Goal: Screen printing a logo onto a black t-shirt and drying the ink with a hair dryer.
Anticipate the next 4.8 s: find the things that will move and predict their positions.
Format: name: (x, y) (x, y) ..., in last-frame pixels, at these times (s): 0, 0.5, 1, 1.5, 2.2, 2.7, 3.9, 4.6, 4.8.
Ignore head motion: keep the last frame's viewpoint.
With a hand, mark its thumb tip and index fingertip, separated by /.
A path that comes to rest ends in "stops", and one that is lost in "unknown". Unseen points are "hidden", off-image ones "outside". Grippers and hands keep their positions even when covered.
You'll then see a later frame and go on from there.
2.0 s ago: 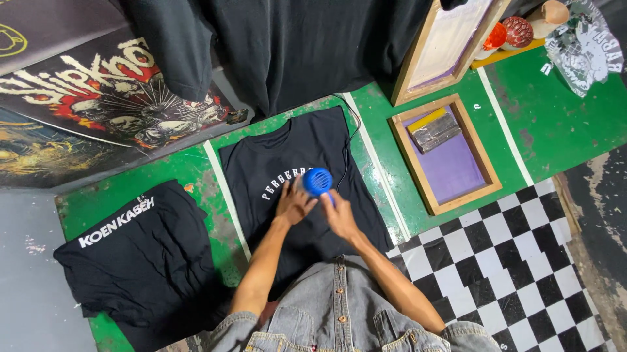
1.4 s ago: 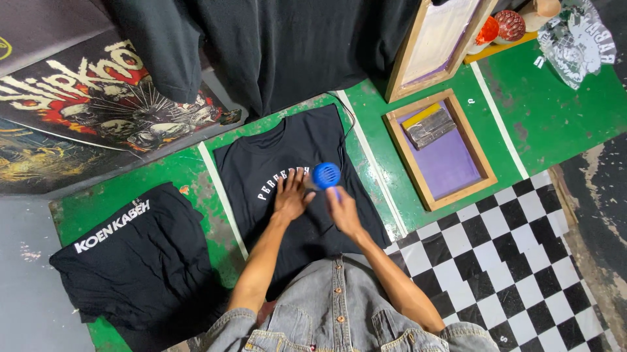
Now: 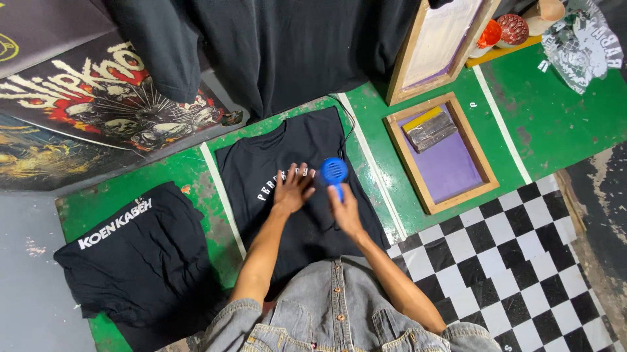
blue and white hair dryer: (334, 173) (303, 191) (349, 169) (330, 186) (350, 175) (297, 202) (313, 186) (296, 200) (296, 196)
left hand: (313, 191)/(309, 176) (332, 211)/(329, 196) (305, 194)/(303, 175) (332, 218)/(327, 198) (296, 195)/(288, 175) (317, 222)/(311, 219) (308, 213)/(301, 194) (310, 219)/(305, 201) (309, 220)/(304, 202)
right hand: (330, 188)/(329, 191) (304, 207)/(305, 202) (342, 184)/(345, 185) (326, 202)/(327, 202) (348, 188)/(345, 192) (300, 211)/(301, 216) (312, 198)/(313, 204) (298, 212)/(300, 217) (297, 208)/(298, 214)

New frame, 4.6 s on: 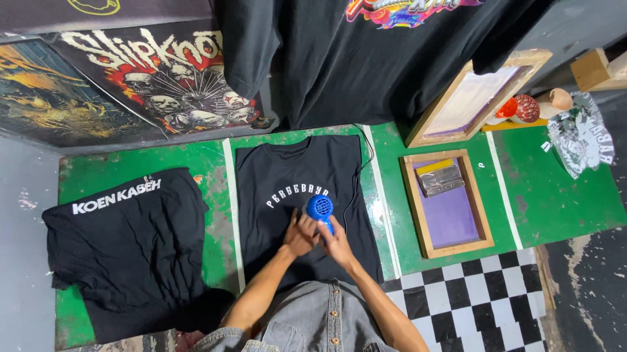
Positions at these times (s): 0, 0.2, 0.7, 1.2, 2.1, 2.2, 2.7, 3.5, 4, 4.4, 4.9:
blue and white hair dryer: (319, 209) (322, 205) (362, 196) (303, 218) (282, 235) (285, 229) (378, 194) (337, 200) (330, 206) (307, 217) (363, 196)
left hand: (322, 231)/(319, 213) (320, 232)/(318, 214) (302, 209)/(294, 189) (317, 233)/(313, 210) (322, 238)/(318, 214) (316, 235)/(314, 216) (294, 218)/(284, 199) (294, 220)/(286, 200) (300, 234)/(288, 215) (283, 222)/(278, 199) (297, 228)/(284, 208)
right hand: (320, 221)/(320, 226) (321, 216)/(320, 222) (356, 207)/(351, 213) (304, 234)/(302, 231) (287, 244)/(290, 246) (291, 244)/(293, 242) (373, 202)/(364, 214) (334, 211)/(331, 225) (329, 215)/(325, 226) (309, 229)/(308, 239) (355, 203)/(350, 215)

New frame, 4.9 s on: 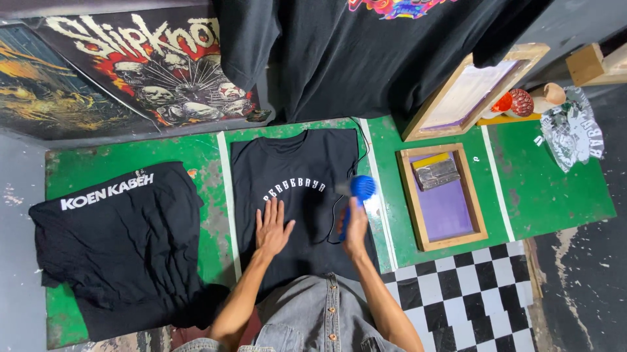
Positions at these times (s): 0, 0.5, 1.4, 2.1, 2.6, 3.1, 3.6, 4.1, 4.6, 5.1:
blue and white hair dryer: (362, 190) (290, 215) (299, 211) (406, 186) (320, 204) (356, 193) (309, 212) (345, 198) (373, 192) (328, 198)
left hand: (294, 221)/(281, 201) (293, 229)/(287, 209) (296, 230)/(286, 212) (277, 204)/(266, 184) (298, 224)/(287, 203) (283, 206)/(274, 186) (313, 227)/(304, 208) (294, 211)/(293, 192) (311, 218)/(306, 197) (299, 207)/(299, 189)
right hand: (354, 198)/(348, 209) (294, 228)/(298, 240) (301, 223)/(305, 234) (397, 194)/(389, 202) (319, 217)/(320, 228) (350, 204)/(345, 217) (310, 226)/(309, 234) (339, 208)/(336, 217) (367, 201)/(363, 211) (329, 210)/(328, 221)

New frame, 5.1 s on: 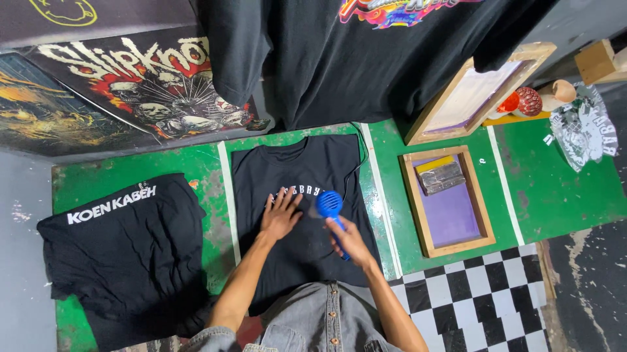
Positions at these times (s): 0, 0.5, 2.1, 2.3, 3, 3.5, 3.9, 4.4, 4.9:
blue and white hair dryer: (329, 205) (346, 200) (319, 207) (367, 195) (311, 205) (360, 191) (377, 191) (316, 209) (401, 199)
left hand: (301, 214)/(301, 195) (312, 214)/(304, 194) (306, 211)/(324, 211) (319, 212)/(319, 193) (322, 217)/(327, 190) (320, 203)/(320, 184) (333, 208)/(329, 187) (333, 222)/(334, 205) (309, 197)/(304, 178)
right hand: (330, 218)/(329, 229) (341, 211)/(339, 224) (321, 221)/(322, 231) (362, 204)/(356, 214) (313, 218)/(314, 229) (353, 203)/(350, 211) (370, 202)/(363, 209) (318, 222)/(317, 234) (393, 204)/(382, 212)

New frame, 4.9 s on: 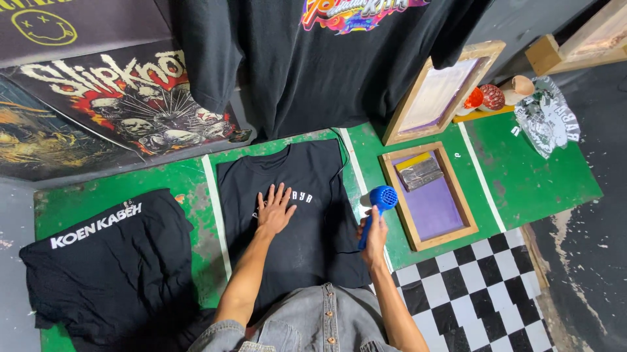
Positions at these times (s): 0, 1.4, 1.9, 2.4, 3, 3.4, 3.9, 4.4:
blue and white hair dryer: (382, 199) (336, 202) (325, 211) (369, 204) (309, 219) (363, 201) (276, 236) (374, 195)
left hand: (295, 207)/(290, 189) (314, 219)/(306, 204) (307, 223)/(302, 214) (295, 210)/(288, 192) (301, 225)/(303, 207) (289, 207)/(281, 191) (311, 230)/(307, 210) (280, 212)/(272, 195)
right hand: (375, 205)/(366, 214) (331, 217)/(330, 212) (324, 225)/(319, 229) (362, 212)/(352, 215) (309, 232)/(311, 242) (353, 210)/(347, 218) (282, 248)/(286, 255) (365, 200)/(359, 208)

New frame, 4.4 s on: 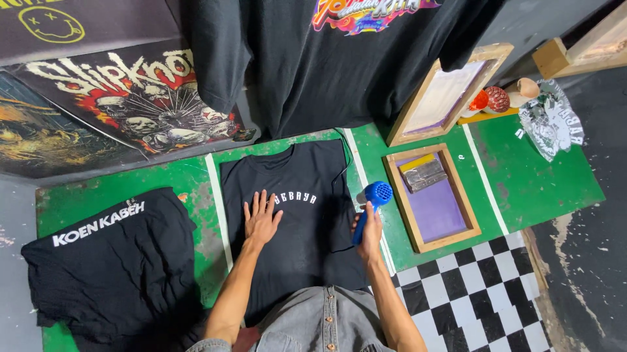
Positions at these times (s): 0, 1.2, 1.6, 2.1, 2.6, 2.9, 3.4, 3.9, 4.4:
blue and white hair dryer: (377, 196) (362, 198) (268, 248) (364, 198) (308, 216) (276, 242) (337, 218) (364, 194) (362, 156)
left hand: (282, 212)/(274, 195) (290, 224)/(280, 207) (306, 245)/(301, 224) (274, 223)/(272, 205) (303, 248)/(295, 230) (319, 258)/(315, 238) (327, 252)/(329, 235) (358, 235)/(352, 223) (352, 240)/(347, 228)
right hand: (368, 201)/(361, 209) (352, 207)/(348, 217) (275, 261)/(281, 266) (355, 211)/(350, 219) (306, 230)/(309, 239) (291, 247)/(294, 250) (330, 231)/(335, 231) (357, 209)/(360, 210) (360, 171)/(368, 165)

